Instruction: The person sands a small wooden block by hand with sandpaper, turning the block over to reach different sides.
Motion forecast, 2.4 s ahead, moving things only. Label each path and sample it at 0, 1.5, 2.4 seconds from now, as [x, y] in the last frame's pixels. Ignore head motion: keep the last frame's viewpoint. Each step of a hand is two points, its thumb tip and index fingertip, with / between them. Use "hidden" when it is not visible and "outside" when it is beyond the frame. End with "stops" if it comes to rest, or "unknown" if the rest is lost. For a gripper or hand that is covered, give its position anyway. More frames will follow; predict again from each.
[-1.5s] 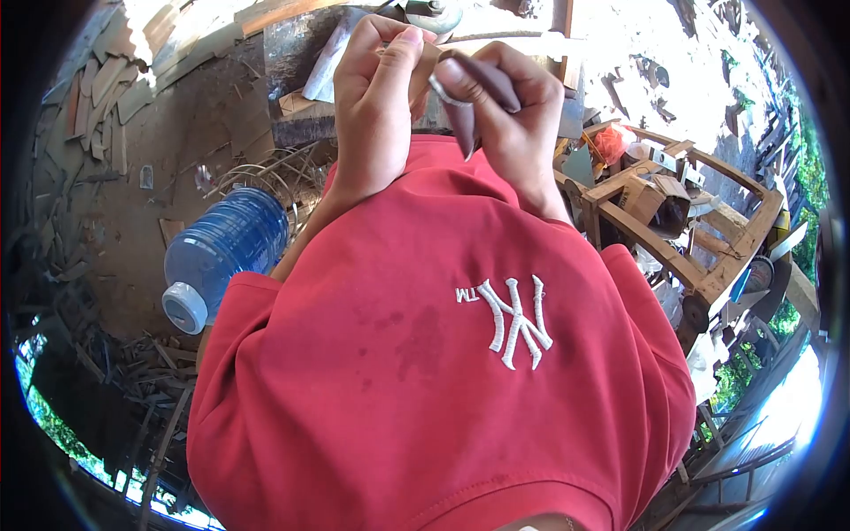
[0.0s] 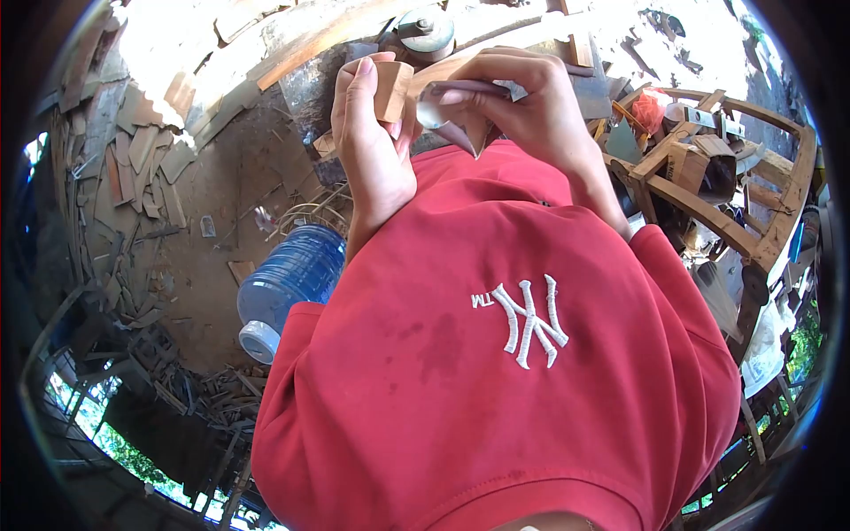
small wooden block: [392, 90] [407, 107] [434, 129]
folded sandpaper sheet: [454, 114] [480, 152] [479, 163]
left hand: [357, 69]/[387, 60] [371, 73]/[411, 70] [399, 91]/[434, 99]
right hand: [452, 93]/[454, 82] [442, 99]/[452, 112] [449, 96]/[462, 134]

